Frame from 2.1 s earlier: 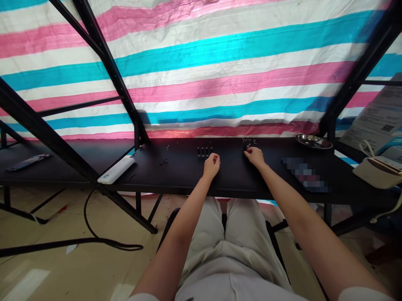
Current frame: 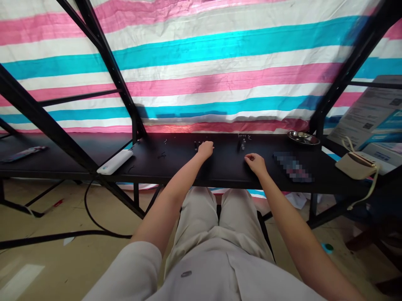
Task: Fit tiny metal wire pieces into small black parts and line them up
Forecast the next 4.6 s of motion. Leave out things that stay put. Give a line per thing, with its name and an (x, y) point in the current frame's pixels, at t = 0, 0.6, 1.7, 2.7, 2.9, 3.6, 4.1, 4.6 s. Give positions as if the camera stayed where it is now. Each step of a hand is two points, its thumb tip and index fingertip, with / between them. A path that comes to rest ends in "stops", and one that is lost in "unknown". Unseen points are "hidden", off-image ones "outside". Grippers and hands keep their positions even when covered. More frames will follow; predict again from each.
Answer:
small black cylindrical part: (213, 147) hidden (223, 151) (218, 148) (216, 149) (215, 155) (220, 156) (242, 150)
left hand: (213, 147)/(213, 148) (208, 147)/(209, 139) (221, 151)/(221, 149) (216, 143)/(212, 153) (214, 145)/(209, 154) (214, 157)/(213, 156) (221, 159)/(219, 156) (210, 152)/(211, 153)
right hand: (246, 158)/(245, 158) (245, 158)/(244, 158) (228, 145)/(228, 155) (223, 144)/(227, 152) (222, 146)/(225, 151) (224, 155)/(223, 155) (221, 160)/(222, 161) (244, 151)/(244, 152)

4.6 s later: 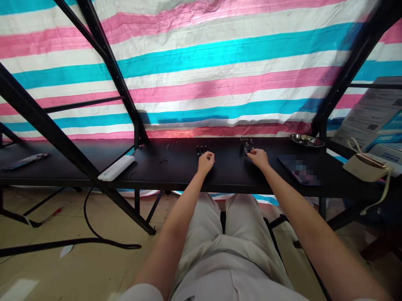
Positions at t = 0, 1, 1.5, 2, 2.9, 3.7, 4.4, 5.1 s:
small black cylindrical part: (205, 149) (205, 149) (205, 149) (212, 150) (225, 153) (226, 157) (223, 158) (222, 158)
left hand: (213, 156)/(214, 157) (213, 158)/(214, 159) (212, 158)/(213, 157) (209, 154)/(205, 140) (222, 151)/(221, 151) (222, 155)/(222, 159) (219, 152)/(219, 163) (220, 153)/(218, 162)
right hand: (248, 154)/(248, 155) (246, 155)/(247, 156) (246, 156)/(250, 156) (238, 154)/(236, 151) (231, 156)/(229, 154) (232, 157)/(230, 159) (229, 158)/(227, 159) (226, 161)/(224, 159)

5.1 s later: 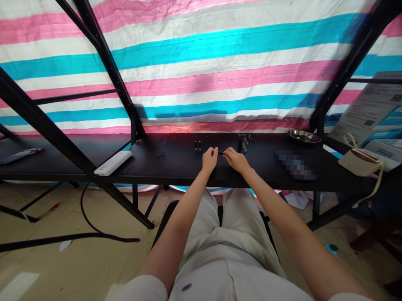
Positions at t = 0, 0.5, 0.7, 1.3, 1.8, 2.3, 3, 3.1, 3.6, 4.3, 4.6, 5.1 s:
small black cylindrical part: (220, 153) (217, 151) (223, 154) (224, 154) (241, 148) (240, 148) (240, 148) (240, 148) hidden hidden hidden hidden
small black cylindrical part: (200, 145) (200, 145) (200, 145) (200, 145) (200, 145) (200, 145) (200, 145) (200, 145) (200, 145) (203, 147) (204, 148) (215, 151)
left hand: (217, 148)/(215, 157) (216, 151)/(216, 151) (221, 155)/(223, 154) (223, 157)/(223, 154) (220, 156)/(221, 155) (220, 156)/(221, 155) (220, 156)/(221, 155) (220, 156)/(221, 155) (211, 153)/(211, 146) (201, 146)/(202, 142) (204, 146)/(206, 146) (215, 149)/(214, 149)
right hand: (224, 156)/(222, 154) (226, 154)/(226, 153) (224, 156)/(223, 156) (226, 156)/(225, 156) (241, 150)/(241, 152) (241, 151)/(241, 152) (245, 153)/(246, 154) (244, 153)/(246, 154) (247, 148)/(249, 145) (234, 151)/(231, 149) (233, 151)/(230, 150) (224, 154)/(222, 153)

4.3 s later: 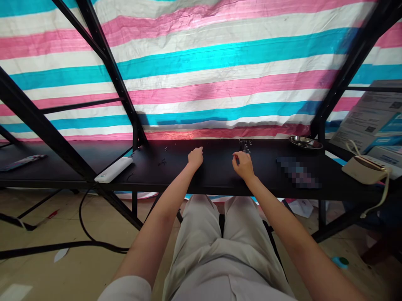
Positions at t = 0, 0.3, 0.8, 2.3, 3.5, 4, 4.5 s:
small black cylindrical part: (204, 154) (205, 155) (216, 158) (219, 160) (212, 159) (234, 158) (241, 157)
left hand: (202, 152)/(203, 149) (205, 153)/(207, 152) (216, 156)/(215, 156) (217, 158)/(216, 157) (216, 159)/(214, 157) (237, 162)/(237, 160) (242, 163)/(240, 161)
right hand: (235, 158)/(232, 156) (234, 158)/(231, 157) (225, 161)/(224, 159) (226, 162)/(225, 162) (240, 155)/(238, 152) (249, 159)/(250, 161) (248, 161)/(249, 162)

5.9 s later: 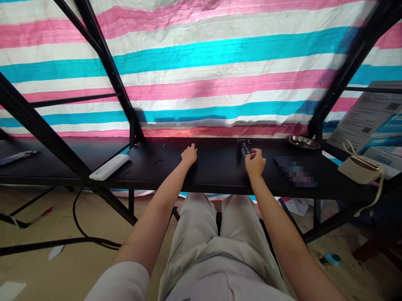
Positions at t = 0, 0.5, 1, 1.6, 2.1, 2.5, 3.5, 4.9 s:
small black cylindrical part: hidden (217, 156) (219, 160) (217, 160) (214, 159) (218, 160) (222, 157) (241, 159)
tiny metal wire piece: hidden (222, 156) (223, 160) (222, 160) (220, 160) (226, 159) (242, 159) (248, 162)
left hand: (196, 149)/(194, 145) (218, 154)/(218, 154) (219, 158)/(217, 159) (216, 156)/(215, 161) (210, 154)/(211, 163) (216, 155)/(215, 161) (225, 160)/(223, 160) (238, 163)/(242, 155)
right hand: (250, 156)/(252, 151) (227, 159)/(226, 155) (225, 161)/(223, 160) (225, 161)/(223, 160) (224, 162)/(222, 160) (223, 163)/(221, 161) (242, 161)/(242, 160) (246, 164)/(250, 163)

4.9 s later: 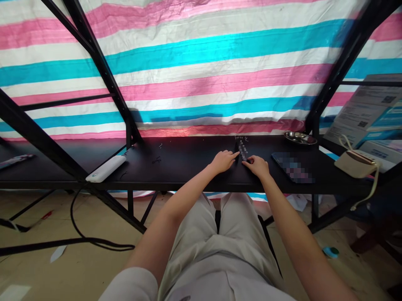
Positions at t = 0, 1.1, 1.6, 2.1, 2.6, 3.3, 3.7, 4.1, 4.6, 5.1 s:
small black cylindrical part: (237, 156) (211, 154) (212, 156) (215, 157) (215, 158) (211, 158) (192, 146) stops
tiny metal wire piece: (245, 160) (223, 154) (219, 156) (219, 157) hidden hidden hidden hidden hidden hidden
left hand: (234, 161)/(239, 153) (208, 154)/(208, 153) (209, 155)/(209, 154) (213, 158)/(212, 156) (214, 159)/(213, 157) (215, 159)/(213, 159) (194, 150)/(193, 149) (193, 153)/(191, 153) (197, 151)/(192, 145) (191, 159)/(196, 157)
right hand: (243, 161)/(247, 161) (226, 161)/(227, 161) (221, 160)/(222, 159) (220, 159)/(221, 159) (220, 159)/(221, 160) (216, 161)/(218, 162) (217, 161)/(216, 158) (217, 160)/(216, 158) (239, 151)/(238, 151) (251, 153)/(251, 153)

